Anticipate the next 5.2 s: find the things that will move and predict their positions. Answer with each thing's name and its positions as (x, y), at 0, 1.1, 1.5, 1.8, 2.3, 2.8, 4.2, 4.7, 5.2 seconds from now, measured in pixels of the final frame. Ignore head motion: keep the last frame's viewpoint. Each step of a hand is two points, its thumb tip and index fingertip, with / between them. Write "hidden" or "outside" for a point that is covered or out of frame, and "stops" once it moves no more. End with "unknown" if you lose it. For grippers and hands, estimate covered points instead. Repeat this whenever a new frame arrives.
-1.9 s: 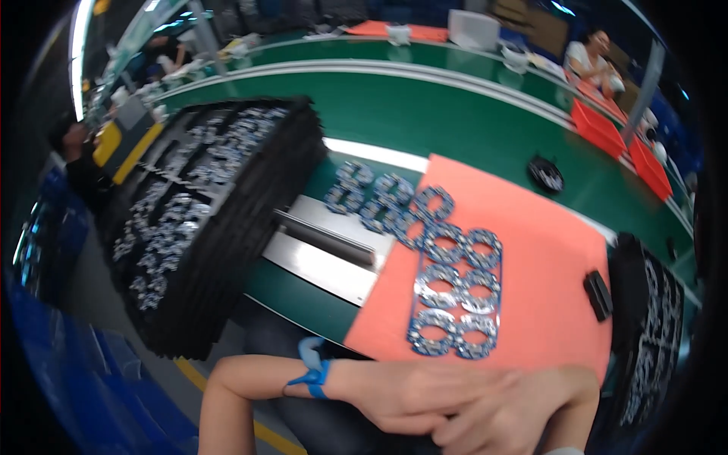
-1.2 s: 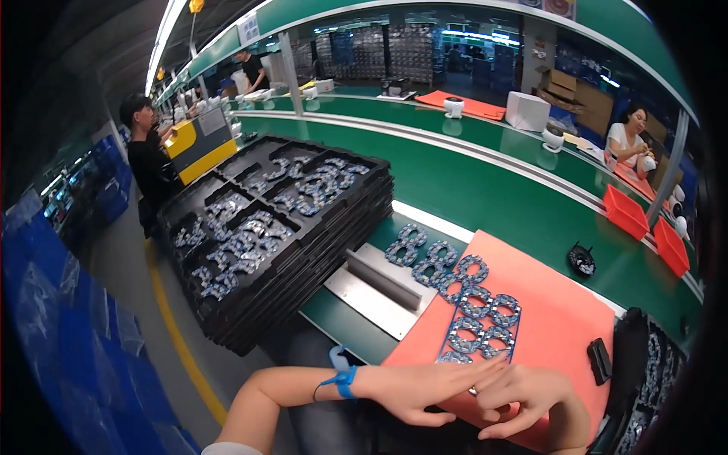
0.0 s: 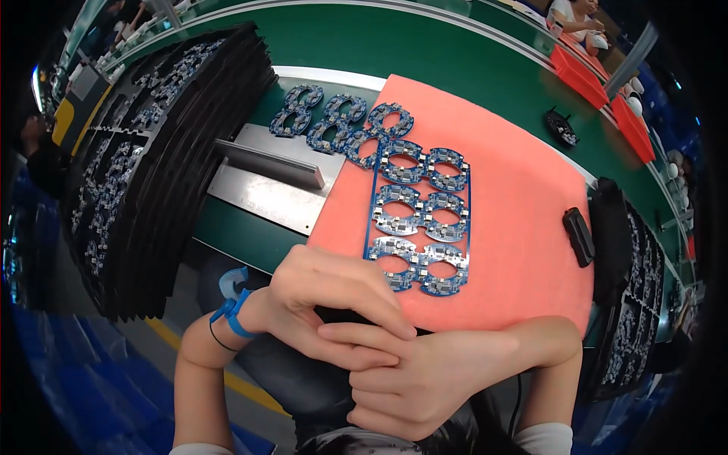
blue six-ring circuit board panel: (421, 214) (421, 214) (421, 214) (422, 214) (433, 221) (434, 224) stops
left hand: (388, 353)/(400, 328) (388, 341)/(411, 335) (384, 277)/(377, 279) (374, 221)/(350, 219) (399, 249)/(376, 228) (393, 254)/(377, 231) (393, 254)/(379, 228) (396, 244)/(384, 216) (400, 179)/(405, 168)
right hand: (374, 405)/(398, 394) (393, 398)/(401, 388) (373, 357)/(386, 337) (437, 164)/(433, 154) (434, 164)/(441, 160) (471, 155)/(468, 146) (486, 184)/(482, 180) (481, 187)/(480, 178) (487, 186)/(489, 179)

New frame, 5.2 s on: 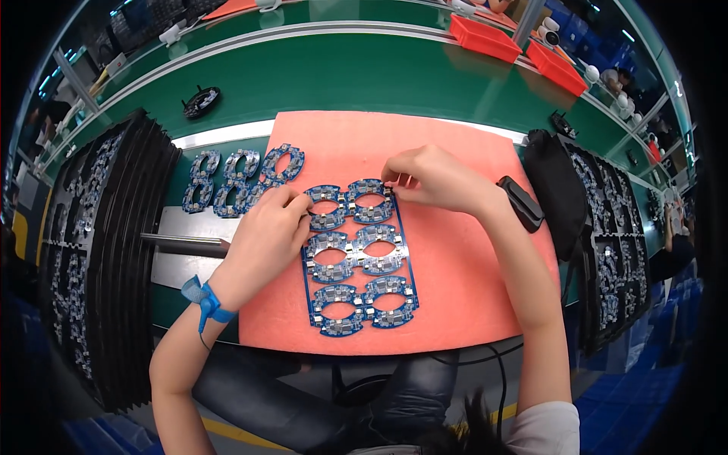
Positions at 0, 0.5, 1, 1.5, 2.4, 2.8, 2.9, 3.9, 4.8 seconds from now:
left hand: (305, 219)/(307, 207) (316, 218)/(317, 211) (319, 215)/(318, 210) (294, 218)/(291, 208) (306, 215)/(301, 207) (308, 214)/(301, 209) (307, 214)/(302, 209) (307, 215)/(301, 206) (302, 260)/(297, 244)
right hand: (397, 194)/(397, 185) (390, 195)/(396, 193) (377, 209)/(379, 202) (369, 206)/(373, 197) (329, 197)/(328, 187) (330, 194)/(333, 186) (331, 191)/(334, 183) (354, 205)/(354, 201) (367, 233)/(364, 224)

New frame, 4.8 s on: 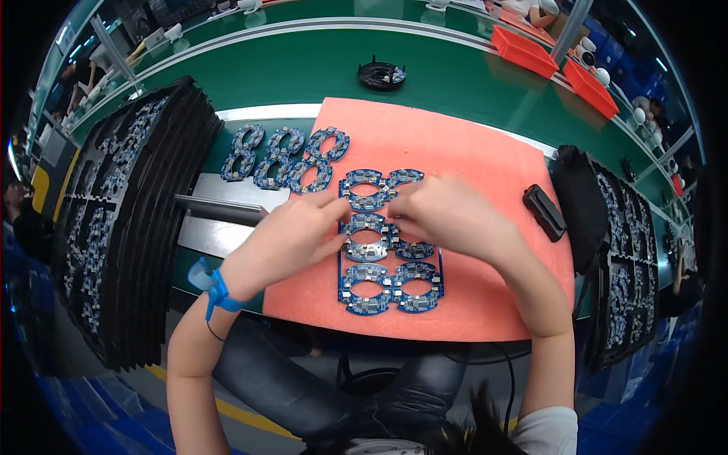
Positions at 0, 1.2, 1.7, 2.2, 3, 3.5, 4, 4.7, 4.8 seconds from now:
left hand: (338, 237)/(336, 222) (332, 244)/(334, 227) (342, 245)/(342, 236) (340, 247)/(338, 235) (345, 247)/(341, 236) (335, 250)/(331, 236) (346, 238)/(348, 227) (340, 239)/(341, 230) (342, 239)/(342, 229)
right hand: (403, 220)/(401, 211) (398, 248)/(399, 236) (402, 230)/(404, 225) (393, 248)/(391, 236) (374, 251)/(373, 243) (370, 246)/(376, 238) (432, 220)/(431, 211) (440, 245)/(442, 239) (438, 244)/(441, 237)

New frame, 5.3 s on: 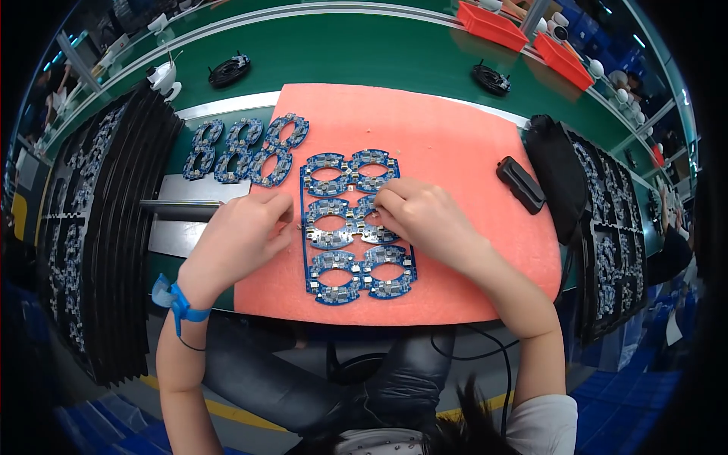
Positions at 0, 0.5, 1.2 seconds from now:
left hand: (287, 227)/(282, 217) (314, 242)/(308, 231) (341, 284)/(324, 270)
right hand: (379, 218)/(387, 207) (385, 234)/(383, 221) (409, 216)/(407, 206)

